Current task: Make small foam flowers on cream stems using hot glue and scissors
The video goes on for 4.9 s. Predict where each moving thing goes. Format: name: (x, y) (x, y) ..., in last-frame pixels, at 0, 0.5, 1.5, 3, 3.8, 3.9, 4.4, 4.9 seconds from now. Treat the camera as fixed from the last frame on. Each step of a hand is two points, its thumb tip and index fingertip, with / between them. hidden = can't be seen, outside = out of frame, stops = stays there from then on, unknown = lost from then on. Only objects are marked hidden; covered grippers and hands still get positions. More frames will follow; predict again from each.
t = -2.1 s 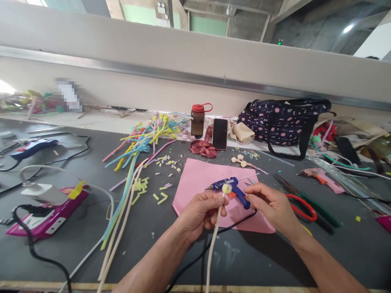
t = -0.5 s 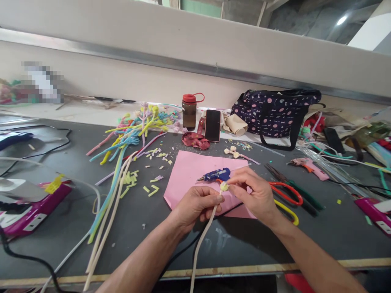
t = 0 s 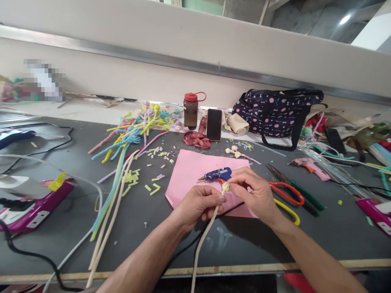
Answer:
foam flower on a cream stem: (212, 220) (212, 219) (214, 215) (218, 216) (220, 214) stops
scissors with red and yellow handles: (281, 198) (281, 198) (267, 192) (228, 203) stops
left hand: (226, 197)/(223, 205) (224, 195)/(224, 203) (218, 192)/(217, 193) (218, 191)/(223, 191) (219, 190)/(221, 190) stops
right hand: (232, 186)/(228, 186) (239, 182)/(234, 180) (279, 202)/(275, 183) (231, 210)/(232, 184) (231, 207)/(233, 183) stops

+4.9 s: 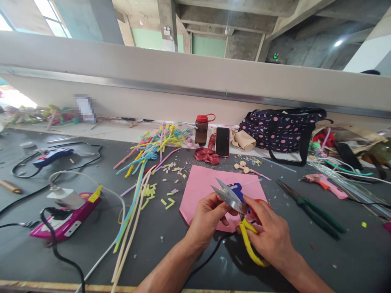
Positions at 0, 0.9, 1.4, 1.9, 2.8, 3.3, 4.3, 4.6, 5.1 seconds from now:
foam flower on a cream stem: (235, 227) (220, 197) (237, 217) (236, 218) (238, 221) stops
scissors with red and yellow handles: (243, 216) (244, 217) (256, 215) (248, 218) (249, 218) (248, 217) (248, 218) (249, 219) (261, 216)

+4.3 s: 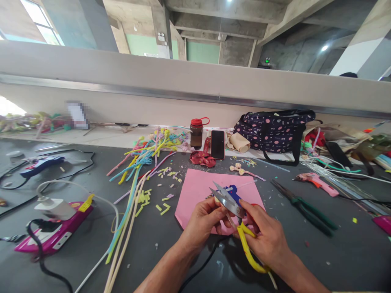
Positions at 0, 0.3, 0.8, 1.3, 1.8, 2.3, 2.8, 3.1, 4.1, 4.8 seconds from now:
foam flower on a cream stem: (232, 224) (232, 223) (231, 226) (223, 226) (220, 227) (223, 231) (223, 229) (224, 230) (217, 228) (224, 231)
scissors with red and yellow handles: (241, 221) (242, 221) (253, 217) (273, 209) (278, 211) (282, 217) stops
left hand: (230, 207)/(231, 212) (229, 207)/(231, 211) (225, 205)/(228, 208) (223, 206)/(223, 211) (221, 207)/(218, 213) (227, 211)/(227, 219) (228, 211)/(228, 219) (228, 211)/(229, 219) (223, 207)/(217, 213) (228, 210)/(224, 213)
right hand: (241, 227)/(240, 203) (241, 227)/(240, 204) (247, 224)/(247, 198) (268, 213)/(269, 195) (282, 216)/(278, 200) (249, 207)/(244, 198) (236, 204)/(230, 198) (237, 202)/(232, 201) (232, 224)/(235, 230) (224, 220)/(224, 229)

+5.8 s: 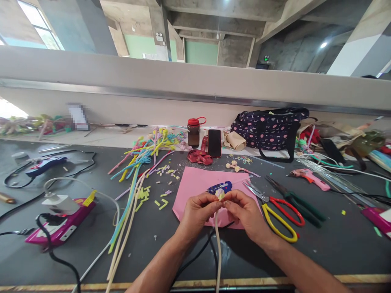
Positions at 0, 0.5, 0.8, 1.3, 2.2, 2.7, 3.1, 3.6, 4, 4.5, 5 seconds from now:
foam flower on a cream stem: (216, 226) (216, 228) (217, 228) (213, 224) (216, 224) (215, 225) (206, 219) (194, 212) (194, 210) (216, 216) (217, 216)
small light green foam strip: hidden hidden hidden hidden hidden hidden hidden (163, 203) (184, 200) (216, 196) (215, 194)
left hand: (222, 203)/(221, 206) (223, 205)/(223, 207) (224, 205)/(222, 209) (212, 194)/(212, 202) (214, 197)/(214, 204) (212, 202)/(217, 206) unknown
right hand: (224, 203)/(223, 203) (225, 204)/(224, 202) (225, 202)/(225, 206) (225, 211)/(226, 212) (214, 215)/(217, 222) (227, 205)/(229, 205) unknown

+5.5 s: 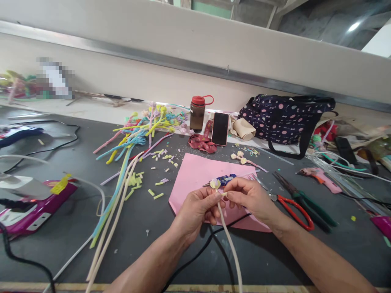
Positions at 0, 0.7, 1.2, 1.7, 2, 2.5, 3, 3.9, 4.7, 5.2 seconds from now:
foam flower on a cream stem: (222, 219) (220, 218) (218, 218) (217, 219) (217, 219) (217, 220) (216, 221) (217, 220) (215, 222) (214, 220)
left hand: (223, 192)/(223, 204) (220, 192)/(221, 200) (218, 190)/(219, 199) (217, 190)/(217, 202) (215, 190)/(217, 200) (215, 190)/(216, 202) (214, 190)/(216, 201) (214, 190)/(214, 197) (215, 191)/(216, 202) (213, 189)/(214, 202)
right hand: (227, 195)/(226, 195) (222, 194)/(224, 198) (224, 198)/(224, 202) (222, 198)/(220, 202) (222, 198)/(219, 200) (220, 198)/(220, 202) (221, 197)/(219, 200) (219, 196)/(220, 198) (221, 198)/(222, 199) (222, 191)/(218, 192)

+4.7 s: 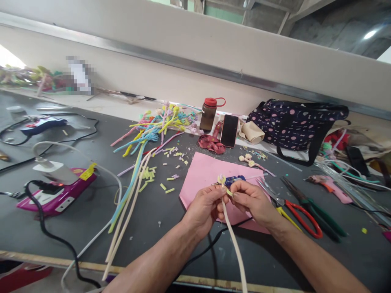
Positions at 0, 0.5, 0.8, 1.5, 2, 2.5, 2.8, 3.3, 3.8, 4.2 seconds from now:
foam flower on a cream stem: (227, 217) (225, 216) (226, 217) (228, 219) (227, 217) (227, 218) (223, 215) (217, 210) (221, 208) (221, 208)
scissors with red and yellow handles: (287, 209) (287, 209) (287, 209) (287, 209) (285, 209) (293, 212) (306, 225) stops
blue hot glue gun: (235, 181) (235, 181) (235, 181) (235, 181) (235, 181) (235, 181) (238, 182) (259, 169) (270, 189) (263, 199)
small light green foam strip: (229, 193) (228, 191) (229, 192) (232, 195) (233, 193) (234, 193) (227, 188) (221, 184) stops
left hand: (226, 188)/(227, 198) (225, 186)/(226, 199) (228, 187)/(227, 199) (230, 191)/(229, 203) (231, 188)/(229, 200) (231, 188)/(230, 198) (225, 184)/(223, 196) (219, 180)/(218, 191) stops
right hand: (233, 195)/(233, 197) (234, 189)/(229, 190) (231, 193)/(231, 195) (232, 197)/(234, 198) (291, 203)/(288, 202) (270, 198)/(269, 198) (242, 189)/(249, 194) (259, 183)/(259, 176) (262, 210)/(254, 200) (255, 223)/(251, 205)

